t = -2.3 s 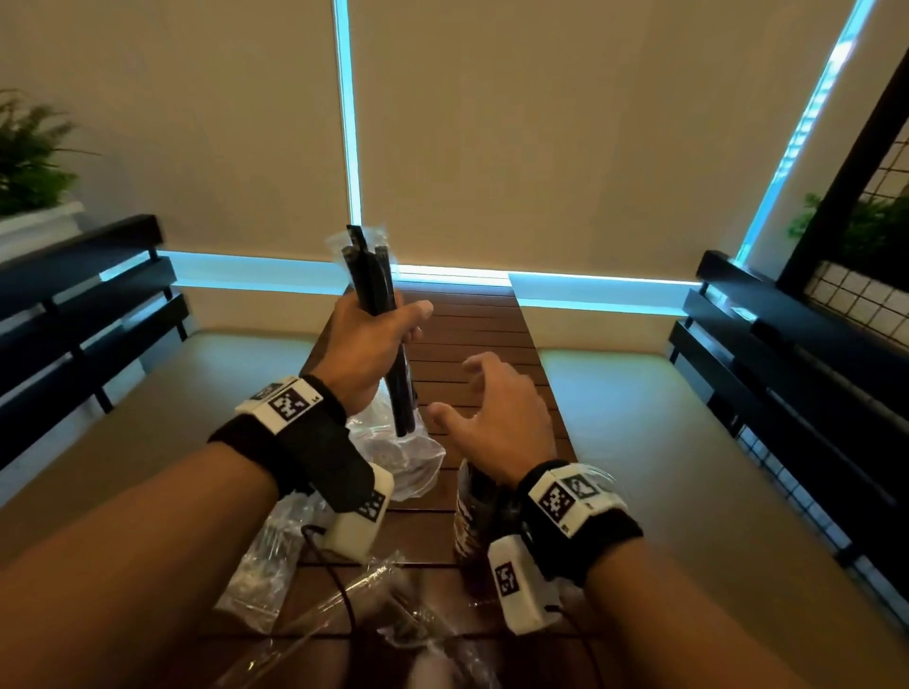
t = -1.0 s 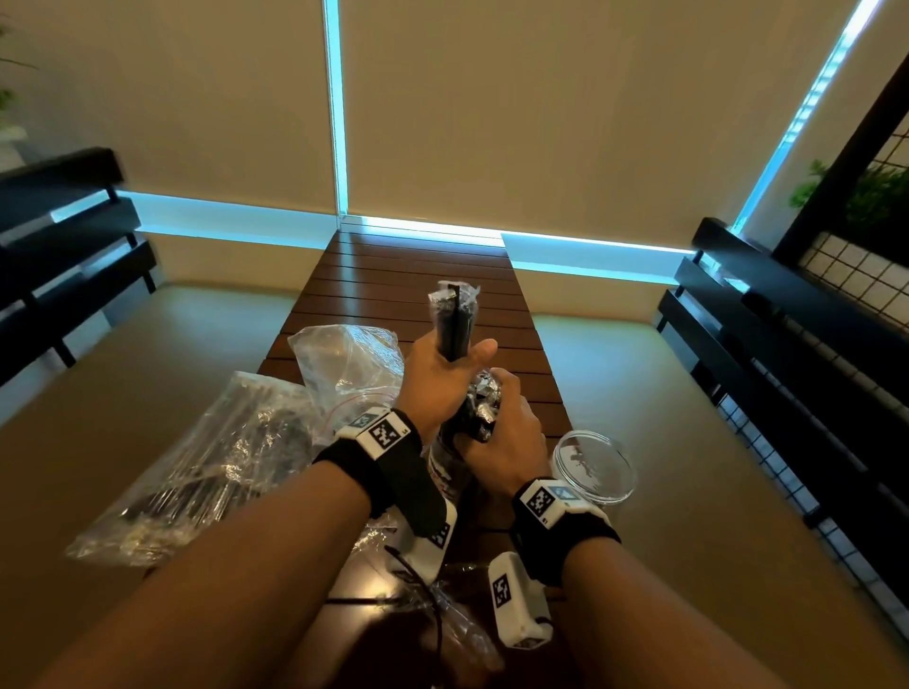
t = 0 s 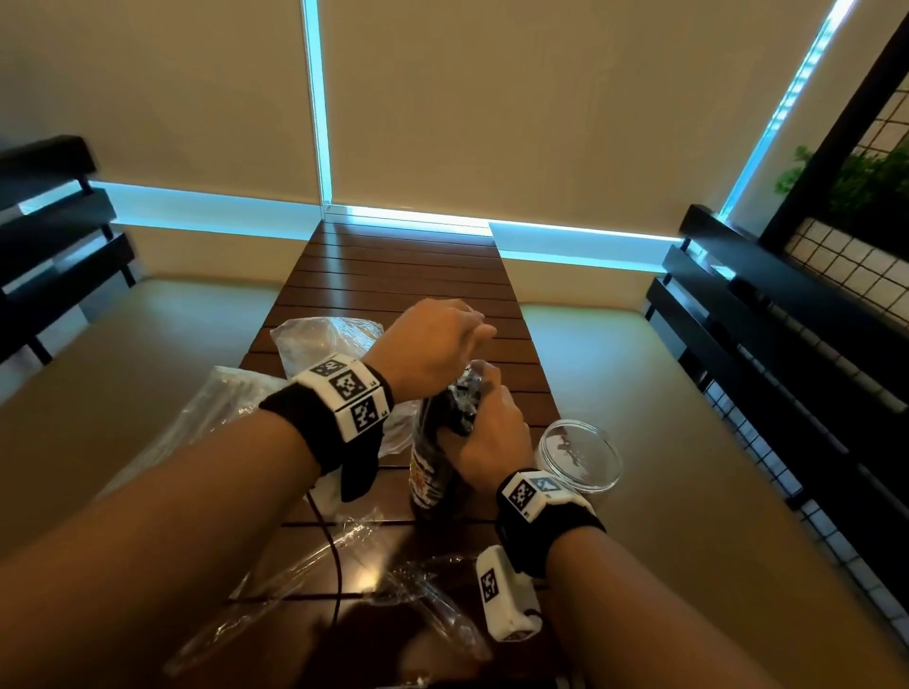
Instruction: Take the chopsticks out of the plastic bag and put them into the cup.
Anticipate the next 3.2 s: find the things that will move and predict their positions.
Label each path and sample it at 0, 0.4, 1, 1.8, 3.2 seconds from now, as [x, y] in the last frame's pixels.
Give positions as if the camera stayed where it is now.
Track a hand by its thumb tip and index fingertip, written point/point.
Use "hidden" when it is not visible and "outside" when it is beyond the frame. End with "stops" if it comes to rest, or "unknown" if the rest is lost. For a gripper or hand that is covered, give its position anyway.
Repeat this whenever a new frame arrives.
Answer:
clear plastic bag of chopsticks: [199, 419] [199, 419] [199, 419] [199, 419] outside
printed plastic cup: [436, 462] [433, 472] [411, 481] [430, 463] [464, 429]
bunch of wrapped black chopsticks: [447, 405] [457, 423] hidden hidden hidden
left hand: [490, 323]/[478, 341] [475, 374]/[466, 357] [479, 367]/[447, 350] [333, 332]/[330, 347] [105, 223]/[106, 236]
right hand: [432, 424]/[469, 364] [430, 426]/[464, 359] [397, 443]/[431, 356] [413, 409]/[452, 359] [189, 345]/[181, 333]

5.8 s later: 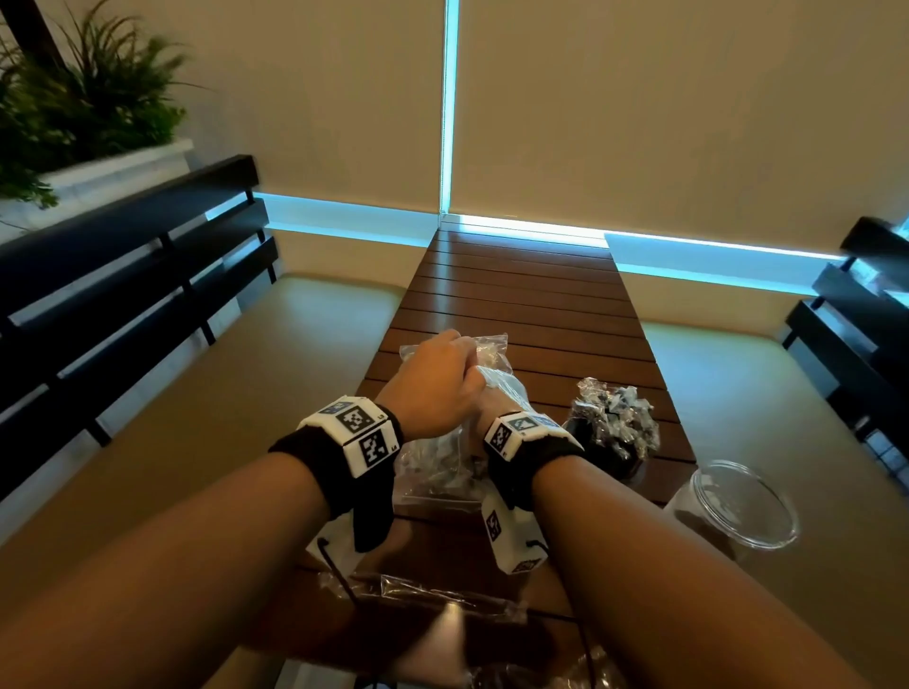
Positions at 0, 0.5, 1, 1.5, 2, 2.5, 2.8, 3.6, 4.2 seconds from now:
clear plastic bag of chopsticks: [462, 433] [456, 429] [455, 424] [466, 419] [470, 434] [473, 421] [482, 411] [526, 455] [526, 455]
bunch of wrapped black chopsticks: hidden hidden hidden hidden [488, 402] [507, 391] [563, 378] [516, 224] [576, 242]
left hand: [477, 362]/[473, 376] [479, 349]/[475, 361] [464, 366]/[461, 372] [479, 349]/[476, 361] [484, 418]/[477, 381] [468, 383]/[469, 372] [461, 377]/[459, 374] [591, 205]/[577, 229] [627, 272]/[572, 277]
right hand: [458, 429]/[460, 412] [466, 383]/[459, 394] [463, 421]/[467, 411] [472, 423]/[477, 411] [490, 419]/[498, 410] [530, 410]/[546, 414] [598, 394]/[625, 407] [522, 334]/[542, 283] [582, 359]/[561, 318]

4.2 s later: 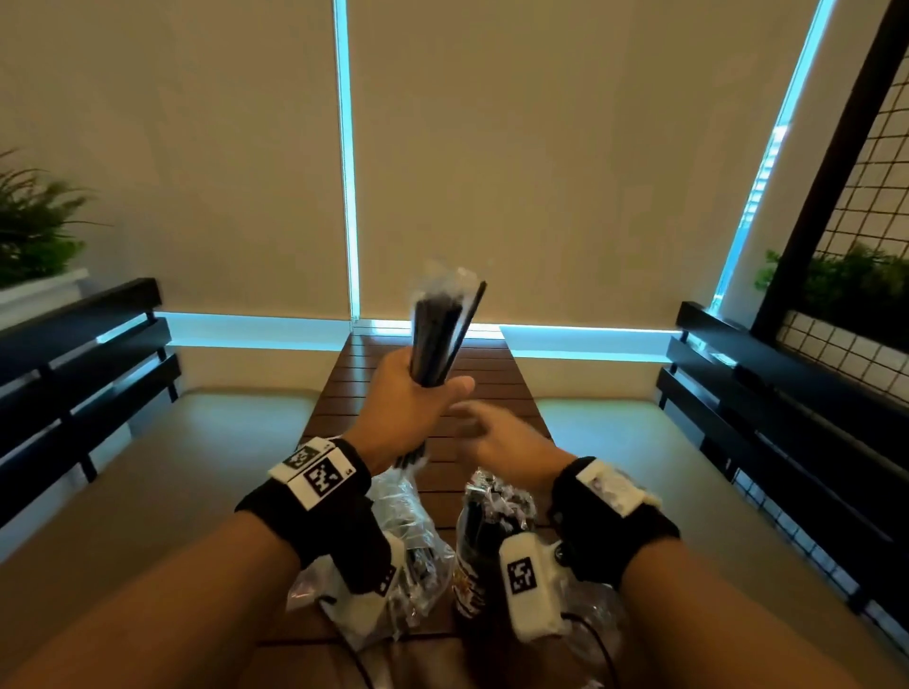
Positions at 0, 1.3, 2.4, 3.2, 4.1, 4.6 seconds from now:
clear plastic bag of chopsticks: [398, 547] [398, 547] [398, 547] [398, 547] [362, 514] [347, 505]
clear plastic cup: [594, 611] hidden [493, 619] [491, 603] stops
bunch of wrapped black chopsticks: [430, 362] [427, 400] [478, 530] [468, 576] [483, 549] [483, 549]
left hand: [472, 379]/[429, 389] [467, 399]/[431, 412] [521, 553]/[496, 549] [479, 552]/[468, 511] [361, 554]/[375, 542] [345, 549]/[375, 535]
right hand: [453, 450]/[438, 417] [529, 455]/[531, 411] [522, 548]/[517, 559] [452, 515]/[443, 491] [380, 588]/[379, 582] unknown

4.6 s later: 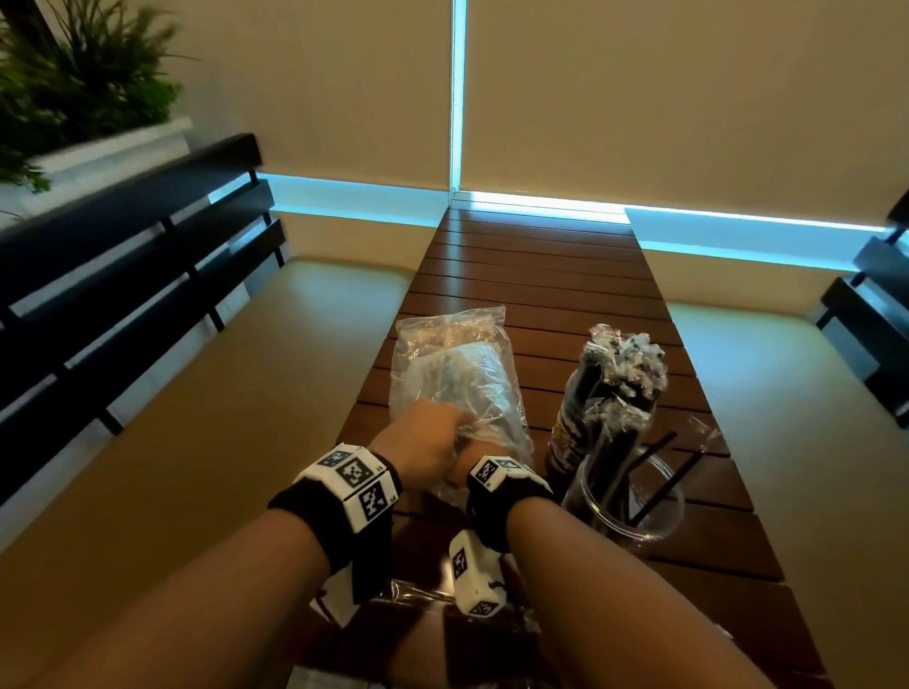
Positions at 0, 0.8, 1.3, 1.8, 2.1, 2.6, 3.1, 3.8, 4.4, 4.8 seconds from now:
clear plastic bag of chopsticks: [457, 398] [477, 414] [511, 467] [490, 442] stops
clear plastic cup: [622, 504] [622, 504] [622, 504] [622, 504] [622, 504] [622, 504] [622, 504] [618, 548] stops
bunch of wrapped black chopsticks: hidden [507, 437] [566, 332] [594, 353] [649, 355] [648, 359] [721, 393] [721, 415] [623, 459] [615, 460]
left hand: [447, 440]/[480, 430] [460, 401]/[470, 378] [543, 434]/[549, 368] [784, 321]/[726, 399] outside/[855, 431] [718, 384]/[675, 421] [743, 363]/[734, 367] [643, 500]/[619, 409] [603, 484]/[596, 477] [593, 477]/[589, 490]

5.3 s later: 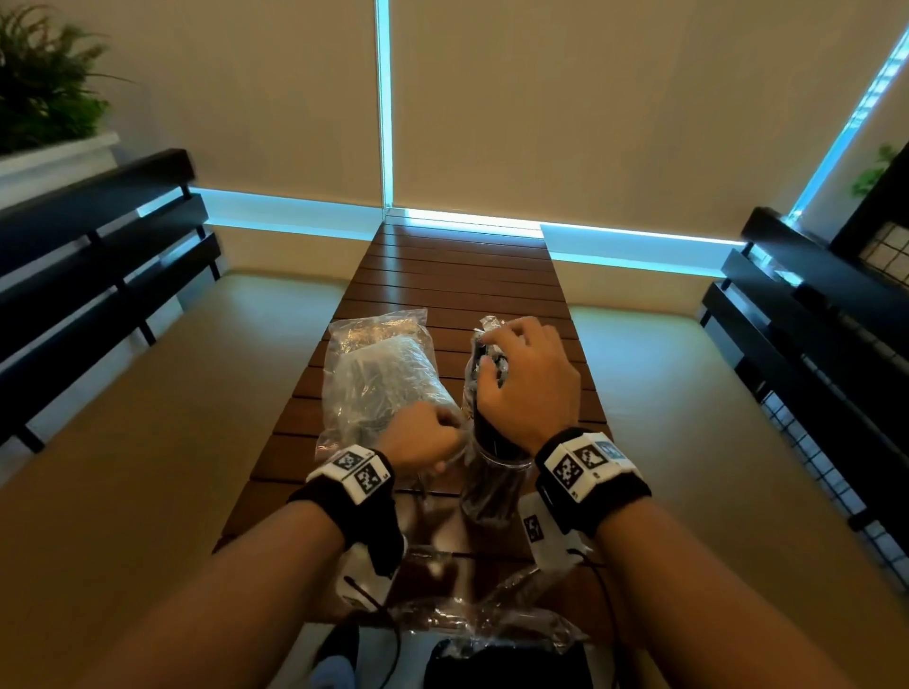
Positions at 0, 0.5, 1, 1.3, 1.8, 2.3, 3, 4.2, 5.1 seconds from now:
clear plastic bag of chopsticks: [386, 386] [381, 383] [360, 381] [358, 379] [349, 381] [355, 381] [387, 396] [404, 413] [404, 413]
bunch of wrapped black chopsticks: [497, 426] [513, 414] [513, 414] [513, 414] [513, 414] [513, 414] hidden hidden hidden
bunch of wrapped black chopsticks: hidden hidden hidden hidden hidden [392, 415] [450, 364] [378, 288] [380, 286]
left hand: [458, 437]/[464, 436] [378, 421]/[373, 419] [352, 423]/[346, 426] [349, 416]/[340, 419] [350, 417]/[346, 419] [364, 398]/[353, 411] [408, 412]/[390, 417] [421, 249]/[396, 295] [422, 222]/[409, 284]
right hand: [482, 360]/[481, 345] [410, 449]/[409, 444] [371, 432]/[369, 433] [365, 429]/[372, 428] [371, 425]/[371, 426] [387, 413]/[397, 418] [459, 400]/[477, 412] [438, 499]/[431, 459] [409, 346]/[411, 353]

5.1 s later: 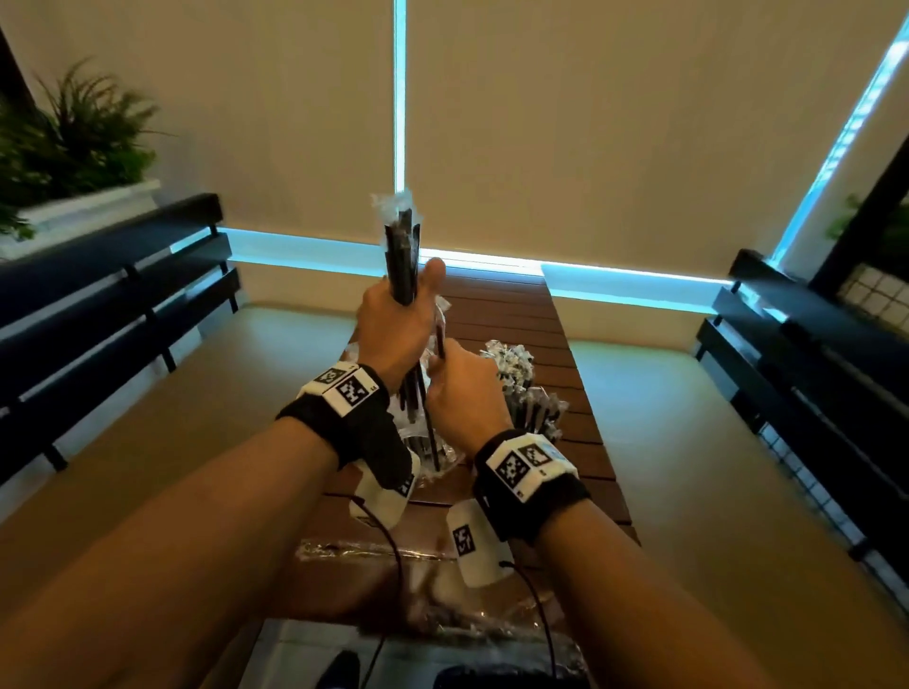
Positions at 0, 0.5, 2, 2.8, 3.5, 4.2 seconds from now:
clear plastic cup: [496, 463] [496, 463] [496, 463] [496, 463] [498, 469] [506, 498]
bunch of wrapped black chopsticks: [406, 305] [395, 295] [435, 289] [534, 304] [542, 386] [510, 444]
left hand: [442, 255]/[429, 305] [472, 257]/[417, 278] [483, 290]/[444, 313] [552, 309]/[550, 304] [499, 453]/[494, 421] [495, 441]/[493, 461]
right hand: [428, 357]/[428, 363] [421, 345]/[417, 366] [421, 386]/[403, 371] [498, 231]/[515, 244] [536, 318]/[537, 354] [513, 391]/[517, 398]

